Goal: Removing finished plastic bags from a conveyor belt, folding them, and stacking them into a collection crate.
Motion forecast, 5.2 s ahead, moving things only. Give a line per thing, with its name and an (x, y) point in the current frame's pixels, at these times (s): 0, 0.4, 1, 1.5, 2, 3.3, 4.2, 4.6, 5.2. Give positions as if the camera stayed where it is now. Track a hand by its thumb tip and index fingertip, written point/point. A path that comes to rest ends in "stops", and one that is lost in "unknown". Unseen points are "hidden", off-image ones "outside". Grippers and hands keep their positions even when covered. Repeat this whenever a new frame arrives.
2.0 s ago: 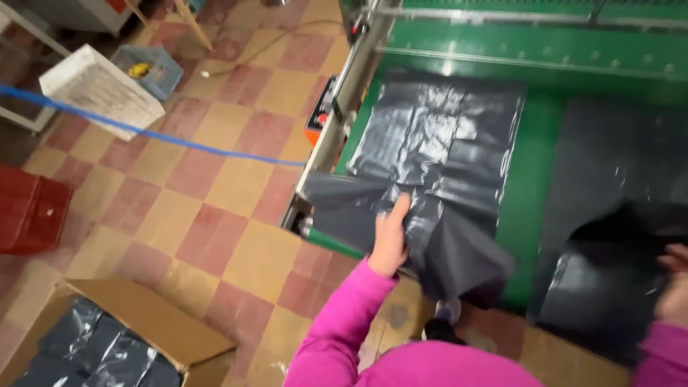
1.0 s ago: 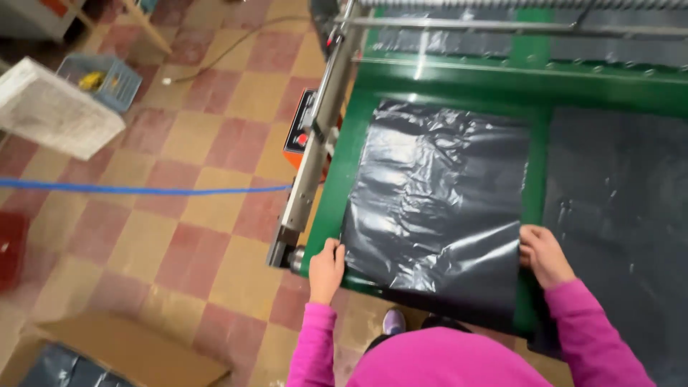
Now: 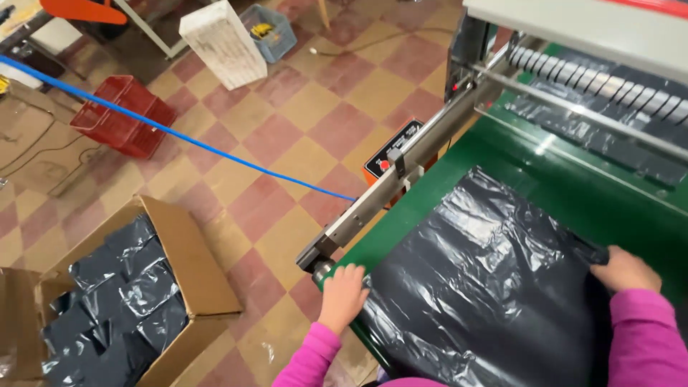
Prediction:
black plastic bag bundle: (484, 290) (502, 294) (467, 334) (460, 346) (482, 368) (508, 371) stops
left hand: (376, 294)/(367, 278) (444, 206)/(470, 235) (406, 257)/(406, 239) (363, 317)/(374, 306) (453, 288)/(441, 311) outside outside (637, 343)/(632, 353) outside
right hand: (592, 267)/(608, 252) (600, 266)/(613, 275) outside outside/(458, 385) outside outside outside outside outside

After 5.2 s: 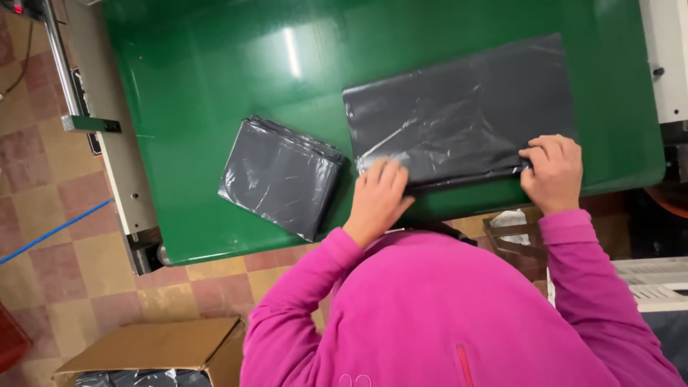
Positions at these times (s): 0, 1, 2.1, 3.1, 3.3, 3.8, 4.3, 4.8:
black plastic bag bundle: (282, 177) (282, 177) (313, 205) hidden hidden hidden hidden hidden
black plastic bag bundle: (460, 116) (525, 117) (293, 175) outside outside outside hidden hidden
left hand: (410, 192)/(402, 159) (476, 81)/(463, 76) (259, 159)/(240, 147) outside outside outside (303, 275)/(307, 277) (229, 250)/(253, 244)
right hand: (531, 162)/(525, 154) (547, 163)/(532, 156) (322, 186)/(349, 153) outside outside outside (453, 233)/(448, 220) (440, 212)/(436, 194)

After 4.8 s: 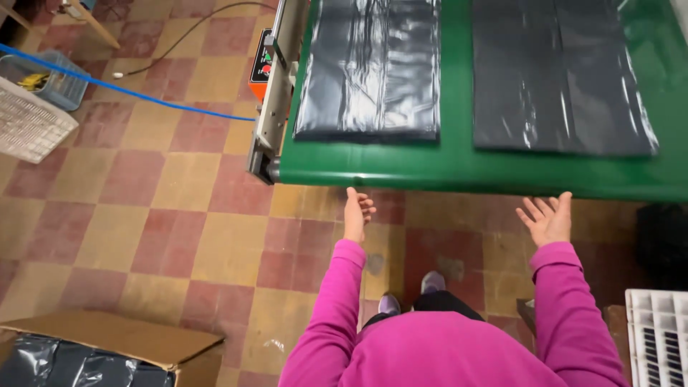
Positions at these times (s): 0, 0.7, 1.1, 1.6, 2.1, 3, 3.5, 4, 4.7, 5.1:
black plastic bag bundle: (371, 65) (387, 88) (388, 84) (389, 94) (391, 106) (397, 102) (395, 122) (404, 123) (424, 125) (429, 116)
black plastic bag bundle: (559, 73) (550, 130) (547, 152) stops
left hand: (350, 188)/(366, 197) (363, 64)/(366, 62) (371, 18)/(366, 19) (313, 143)/(306, 149) (319, 124)/(312, 125) (371, 50)/(378, 64) (308, 86)/(320, 90) (339, 167)/(337, 165) (386, 100)/(376, 102) (465, 74)/(463, 50)

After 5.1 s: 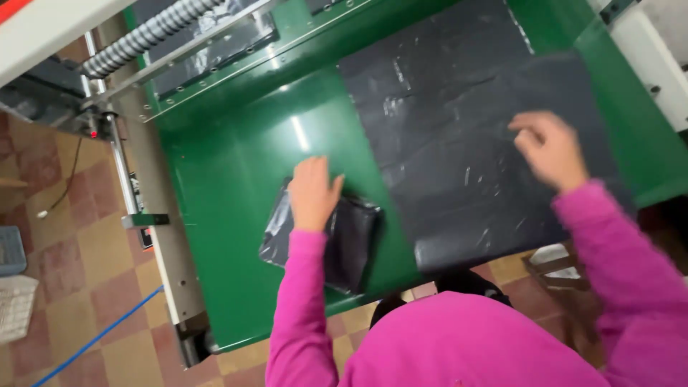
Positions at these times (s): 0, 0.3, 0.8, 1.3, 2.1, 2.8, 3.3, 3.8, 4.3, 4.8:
black plastic bag bundle: (328, 239) (312, 228) (312, 228) (312, 228) (312, 228) (312, 228) (312, 228) (312, 228) (312, 228) (317, 299)
black plastic bag bundle: (473, 145) (473, 155) (474, 146) (456, 143) (475, 169) (484, 171) (529, 164) (583, 157) (354, 193) (333, 235)
left hand: (341, 180)/(324, 159) (409, 116)/(397, 82) (395, 107)/(388, 93) (348, 76)/(337, 71) (348, 146)/(380, 145) (483, 246)/(479, 240) (483, 137)/(469, 151) (509, 208)/(496, 197) (294, 214)/(274, 211) (286, 263)/(273, 256)
right hand: (517, 142)/(511, 132) (554, 77)/(556, 46) (558, 46)/(559, 27) (478, 16)/outside (574, 161)/(561, 156) (487, 248)/(476, 221) (593, 196)/(568, 191) (580, 200)/(574, 186) (365, 230)/(369, 209) (335, 255)/(324, 211)

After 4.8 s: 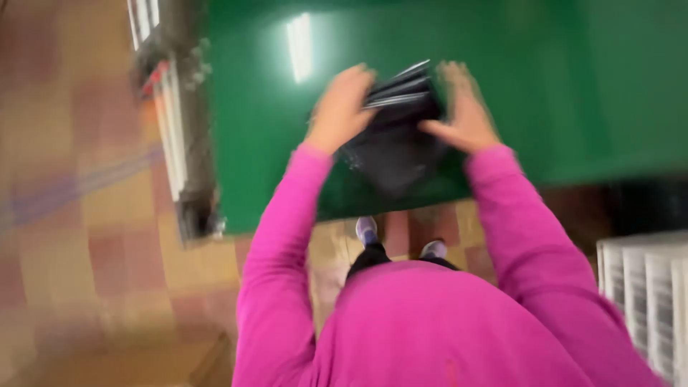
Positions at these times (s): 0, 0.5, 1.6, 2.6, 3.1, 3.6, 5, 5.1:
black plastic bag bundle: (392, 120) outside outside hidden hidden hidden hidden hidden
black plastic bag bundle: outside outside outside outside (328, 41) (322, 84) (342, 32) (347, 30)
black plastic bag bundle: outside outside outside outside (567, 82) hidden outside outside
left hand: (384, 102)/(379, 83) outside outside (445, 237)/(440, 239) (298, 191)/(316, 184) (281, 139)/(287, 116) (249, 116)/(237, 113) (249, 111)/(230, 101)
right hand: (432, 128)/(459, 70) outside outside (606, 283)/(586, 257) (550, 229)/(527, 200) unknown

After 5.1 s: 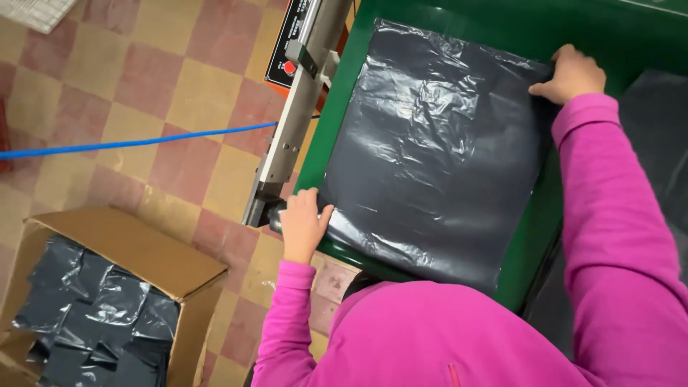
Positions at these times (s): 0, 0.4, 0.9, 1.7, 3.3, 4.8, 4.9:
black plastic bag bundle: (435, 151) (436, 148) (420, 212) (430, 264) (513, 250) stops
black plastic bag bundle: (656, 151) (656, 151) (656, 151) (656, 151) outside outside outside
left hand: (332, 203)/(318, 191) (396, 120)/(410, 130) (330, 125)/(345, 130) (395, 225)/(393, 229) (660, 75)/(662, 68) (626, 251)/(605, 217) (613, 319)/(619, 292)
right hand: (534, 85)/(557, 55) (540, 78)/(547, 64) (472, 266)/(468, 266) (404, 298)/(399, 281) unknown

